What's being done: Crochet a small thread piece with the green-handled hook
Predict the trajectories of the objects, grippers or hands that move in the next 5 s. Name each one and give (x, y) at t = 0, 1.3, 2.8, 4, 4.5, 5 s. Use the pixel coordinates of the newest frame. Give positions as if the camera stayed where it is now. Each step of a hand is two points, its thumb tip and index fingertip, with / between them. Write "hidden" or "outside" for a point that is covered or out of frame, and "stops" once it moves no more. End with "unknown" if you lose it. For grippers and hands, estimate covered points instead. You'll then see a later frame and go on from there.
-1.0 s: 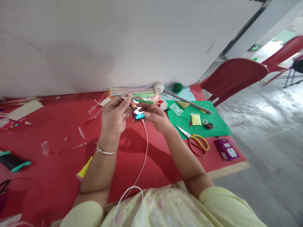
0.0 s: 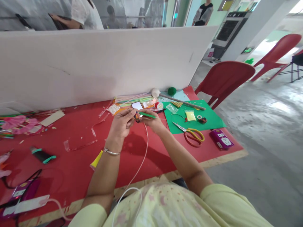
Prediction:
green-handled crochet hook: (148, 115) (148, 108) (147, 110) hidden (149, 115) (159, 125)
small multicolored crochet thread piece: (139, 118) (136, 111) (135, 113) (134, 113) (136, 119) (141, 128)
left hand: (136, 111)/(136, 113) (129, 105)/(129, 102) (129, 106)/(124, 97) (132, 106)/(126, 97) (134, 115)/(128, 105) (138, 125)/(135, 121)
right hand: (139, 120)/(139, 113) (139, 101)/(134, 112) (139, 103)/(135, 109) unknown

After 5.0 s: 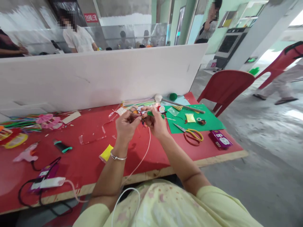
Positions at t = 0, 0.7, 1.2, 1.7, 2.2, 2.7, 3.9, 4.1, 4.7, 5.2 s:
green-handled crochet hook: (156, 115) (157, 118) (153, 114) (151, 120) (151, 120) (149, 118) (150, 118) stops
small multicolored crochet thread piece: (143, 119) (144, 119) (144, 118) (143, 126) (142, 126) (138, 122) (141, 124) (142, 125) (144, 127) (146, 128)
right hand: (153, 106)/(144, 111) (151, 110)/(144, 117) (152, 106)/(146, 114) (147, 115)/(147, 122) (147, 115)/(145, 122) (140, 119)/(138, 122) (143, 113)/(142, 123) (146, 113)/(145, 123) (149, 115)/(146, 124) (150, 114)/(148, 124)

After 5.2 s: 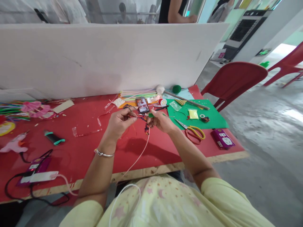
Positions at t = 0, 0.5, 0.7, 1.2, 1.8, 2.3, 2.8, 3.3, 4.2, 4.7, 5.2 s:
left hand: (138, 118)/(137, 116) (138, 118)/(137, 116) (138, 118)/(138, 115) (138, 118)/(137, 117) (137, 118)/(137, 115) (137, 118)/(138, 112) (136, 117)/(137, 112) (136, 118)/(136, 114) (136, 117)/(136, 114) (140, 119)/(138, 109) (140, 118)/(138, 108)

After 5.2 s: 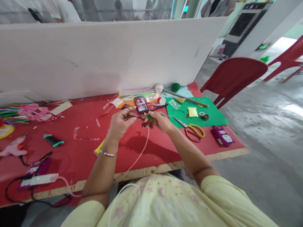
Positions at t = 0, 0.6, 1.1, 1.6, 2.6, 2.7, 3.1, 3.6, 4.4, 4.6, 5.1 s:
green-handled crochet hook: (152, 116) (153, 116) (155, 118) (150, 119) (158, 114) (158, 114) (159, 114) (159, 116) (159, 119) (158, 121) (160, 119)
left hand: (138, 118)/(136, 108) (141, 119)/(138, 108) (140, 116)/(136, 108) (137, 111)/(133, 105) (138, 117)/(136, 107) stops
right hand: (149, 112)/(146, 120) (150, 111)/(146, 119) (146, 117)/(144, 123) (142, 120)/(143, 117) (150, 109)/(147, 117) (150, 110)/(147, 118) (149, 111)/(146, 119) (149, 112)/(146, 120) (148, 115)/(148, 123) (147, 117)/(149, 124) (149, 114)/(148, 122)

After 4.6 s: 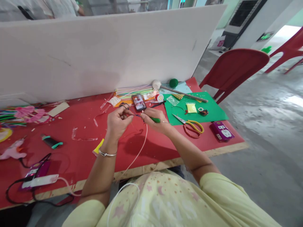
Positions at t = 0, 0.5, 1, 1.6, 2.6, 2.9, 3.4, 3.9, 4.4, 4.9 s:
green-handled crochet hook: (154, 119) (156, 117) (156, 116) (156, 114) (157, 114) (157, 115) (155, 120) (151, 123) (151, 124) (150, 126)
right hand: (142, 115)/(145, 122) (145, 112)/(144, 120) (146, 111)/(144, 119) (146, 108)/(144, 117) (146, 111)/(145, 119) (146, 112)/(146, 120) (144, 116)/(146, 122) (142, 119)/(144, 121) (141, 120)/(141, 119) (140, 121)/(140, 118)

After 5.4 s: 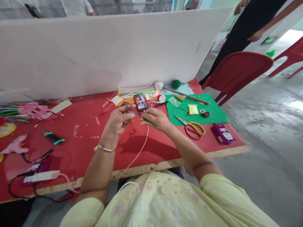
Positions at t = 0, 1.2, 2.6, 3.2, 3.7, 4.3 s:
green-handled crochet hook: (150, 121) (158, 114) (157, 116) (156, 112) (154, 118) (155, 118)
small multicolored crochet thread piece: (141, 116) (146, 119) (144, 118) (146, 122) (143, 115) (142, 119)
left hand: (137, 116)/(136, 107) (143, 112)/(140, 105) (136, 114)/(137, 109) (142, 114)/(143, 109) (141, 111)/(139, 107) (140, 114)/(139, 108)
right hand: (141, 125)/(140, 117) (154, 105)/(146, 114) (149, 117)/(142, 116) (154, 104)/(147, 115) (147, 114)/(143, 114) (149, 119)/(142, 116)

